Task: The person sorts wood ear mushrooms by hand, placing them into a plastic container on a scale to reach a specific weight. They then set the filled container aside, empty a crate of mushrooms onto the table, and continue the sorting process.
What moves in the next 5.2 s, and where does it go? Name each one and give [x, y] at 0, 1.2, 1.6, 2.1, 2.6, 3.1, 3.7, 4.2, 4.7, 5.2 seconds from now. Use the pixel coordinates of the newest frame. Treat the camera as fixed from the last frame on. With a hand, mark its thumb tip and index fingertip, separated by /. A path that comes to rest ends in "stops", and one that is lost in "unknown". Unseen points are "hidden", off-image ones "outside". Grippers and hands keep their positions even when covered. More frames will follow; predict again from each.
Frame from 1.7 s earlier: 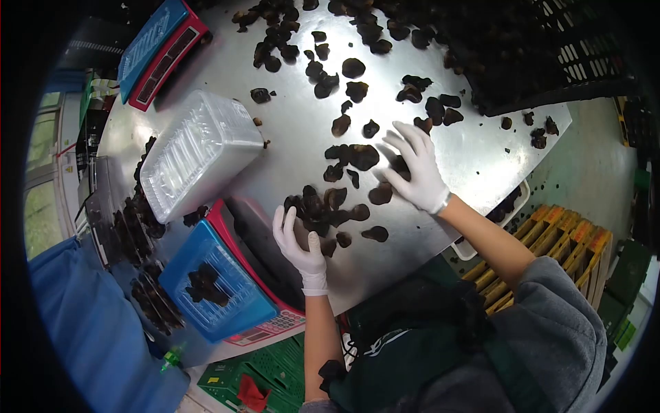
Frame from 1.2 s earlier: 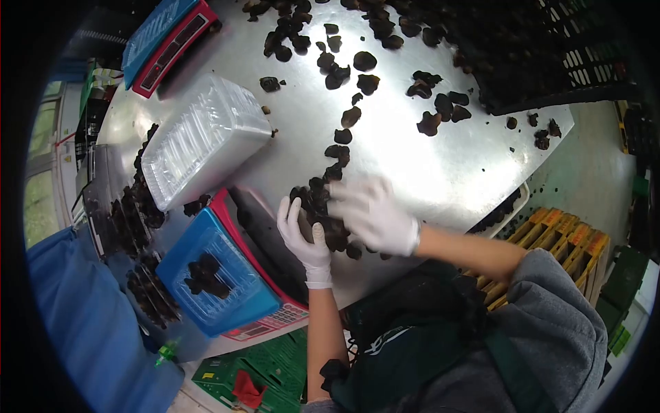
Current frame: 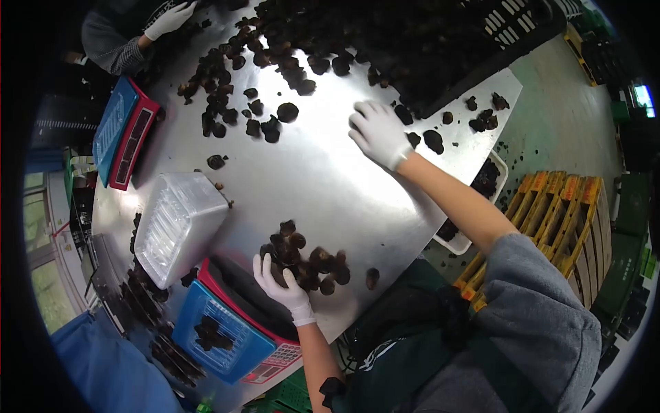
black plastic crate: [469, 43] outside outside outside outside [321, 25] [325, 6] outside outside outside
left hand: [285, 267]/[268, 255] outside outside outside [214, 5]/outside [187, 99]/[217, 86] [225, 136]/[249, 126] [226, 130]/[249, 120] outside outside
right hand: [350, 132]/[358, 125] [573, 27]/[553, 14] [574, 9]/outside unknown

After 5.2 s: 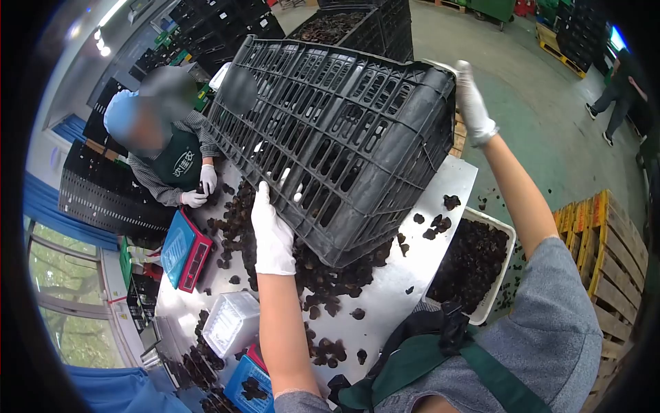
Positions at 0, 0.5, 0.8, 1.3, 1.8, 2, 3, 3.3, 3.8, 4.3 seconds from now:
black plastic crate: [335, 150] [295, 206] [278, 228] [553, 304] hidden hidden [599, 368] [599, 368] hidden hidden
left hand: [261, 182]/[273, 175] [277, 277]/[292, 259] [294, 287]/[311, 271] [417, 314]/[442, 288] unknown
right hand: [463, 60]/[434, 66] [301, 336]/[301, 298] [285, 387]/[305, 366] outside unknown

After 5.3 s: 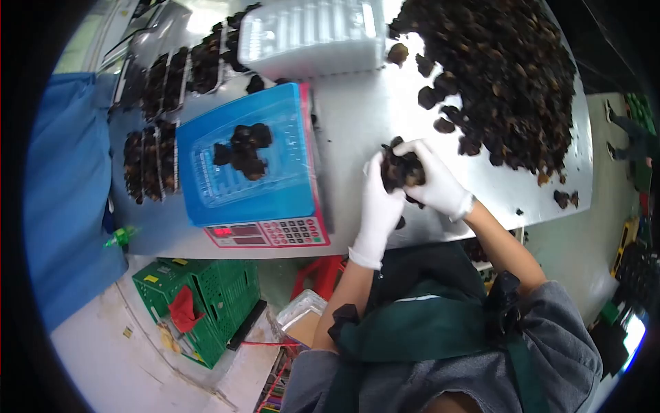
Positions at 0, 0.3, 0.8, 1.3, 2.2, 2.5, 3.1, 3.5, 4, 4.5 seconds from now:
handful of wood ear mushrooms: [402, 168] [268, 162] [262, 146] [256, 152] [252, 157] stops
small handful of wood ear mushrooms: hidden hidden hidden hidden hidden [434, 154] [434, 154] [390, 168] [299, 189] hidden
left hand: [396, 188]/[382, 152] [262, 187]/[236, 148] [239, 169]/[220, 144] [222, 148]/[209, 142] [351, 194]/[347, 171] [414, 155]/[410, 125] [389, 194]/[374, 154] [381, 182]/[385, 151] [297, 205]/[273, 176] [211, 197]/[190, 160]
right hand: [404, 180]/[398, 154] [288, 177]/[262, 144] [386, 155]/[380, 131] [387, 200]/[380, 190] [454, 131]/[464, 106] [472, 153]/[488, 130] [462, 180]/[481, 148] [404, 184]/[403, 154] [307, 203]/[276, 173] [375, 87]/[360, 71]

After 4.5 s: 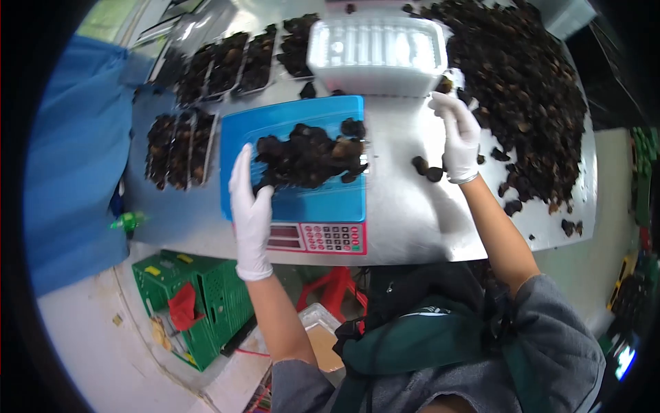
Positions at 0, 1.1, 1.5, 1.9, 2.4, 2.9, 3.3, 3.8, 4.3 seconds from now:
clear plastic container: [307, 157] [307, 157] [307, 157] [307, 157] [307, 157] [306, 153] [225, 167] [201, 176] [232, 161]
few dark wood ear mushroom pieces: [428, 169] [419, 146] [329, 154] hidden hidden hidden hidden hidden hidden
left hand: [264, 190]/[249, 148] [251, 287]/[232, 279] [256, 279]/[235, 268] [257, 273]/[239, 261] [298, 269]/[282, 254] [247, 165]/[248, 157] [194, 207]/[191, 201] [190, 221]/[188, 219] [220, 204]/[218, 204]
right hand: [438, 114]/[428, 98] [402, 125]/[405, 121] [316, 142]/[303, 128] [372, 169]/[371, 158] [373, 193]/[360, 173] [370, 134]/[365, 112] [258, 112]/[248, 100] [208, 130]/[206, 128] [229, 122]/[231, 118]

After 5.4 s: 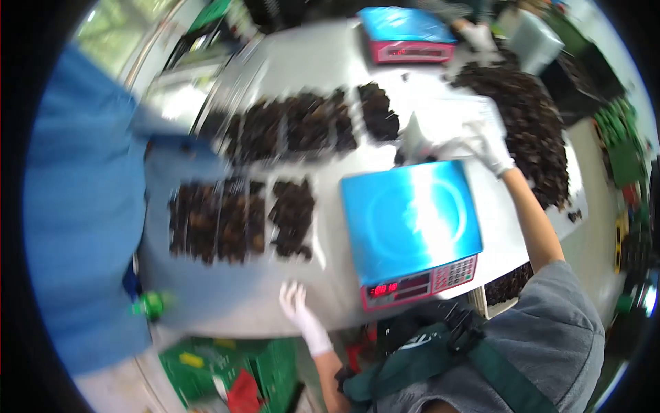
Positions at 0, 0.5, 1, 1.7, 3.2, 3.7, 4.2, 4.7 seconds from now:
clear plastic container: hidden [446, 118] [419, 210] [412, 209] stops
handful of wood ear mushrooms: hidden hidden hidden hidden [506, 209] [503, 210] [496, 218] [496, 218]
left hand: [298, 292]/[285, 284] [321, 292]/[306, 278] [421, 250]/[419, 233] [510, 219]/[508, 199] [493, 204]/[493, 184] [490, 231]/[479, 215] [487, 238]/[481, 221] [483, 216]/[478, 201]
right hand: [467, 138]/[466, 124] [462, 134]/[463, 134] [414, 250]/[417, 242] [516, 204]/[522, 191] [520, 211]/[527, 193] [501, 188]/[499, 181] [558, 234]/[560, 231] [544, 229]/[545, 224]

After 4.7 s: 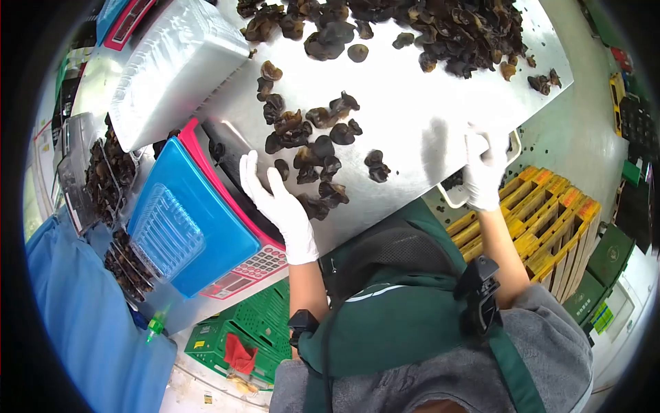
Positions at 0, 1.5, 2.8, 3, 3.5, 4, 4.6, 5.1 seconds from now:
handful of wood ear mushrooms: [312, 153] [312, 153] [316, 166] [314, 165] [245, 207] [153, 250] [174, 245] [176, 240]
left hand: [271, 170]/[252, 153] [443, 184]/[451, 161] [338, 206]/[271, 185] [335, 192]/[272, 174] [247, 237]/[207, 197] [170, 275]/[143, 250] [180, 268]/[164, 251] [183, 286]/[166, 272]
right hand: [451, 134]/[455, 123] [386, 158]/[374, 134] [371, 148]/[354, 92] [329, 147]/[301, 116] [276, 216]/[223, 191] [169, 232]/[148, 218] [304, 232]/[279, 215] [420, 111]/[431, 84]

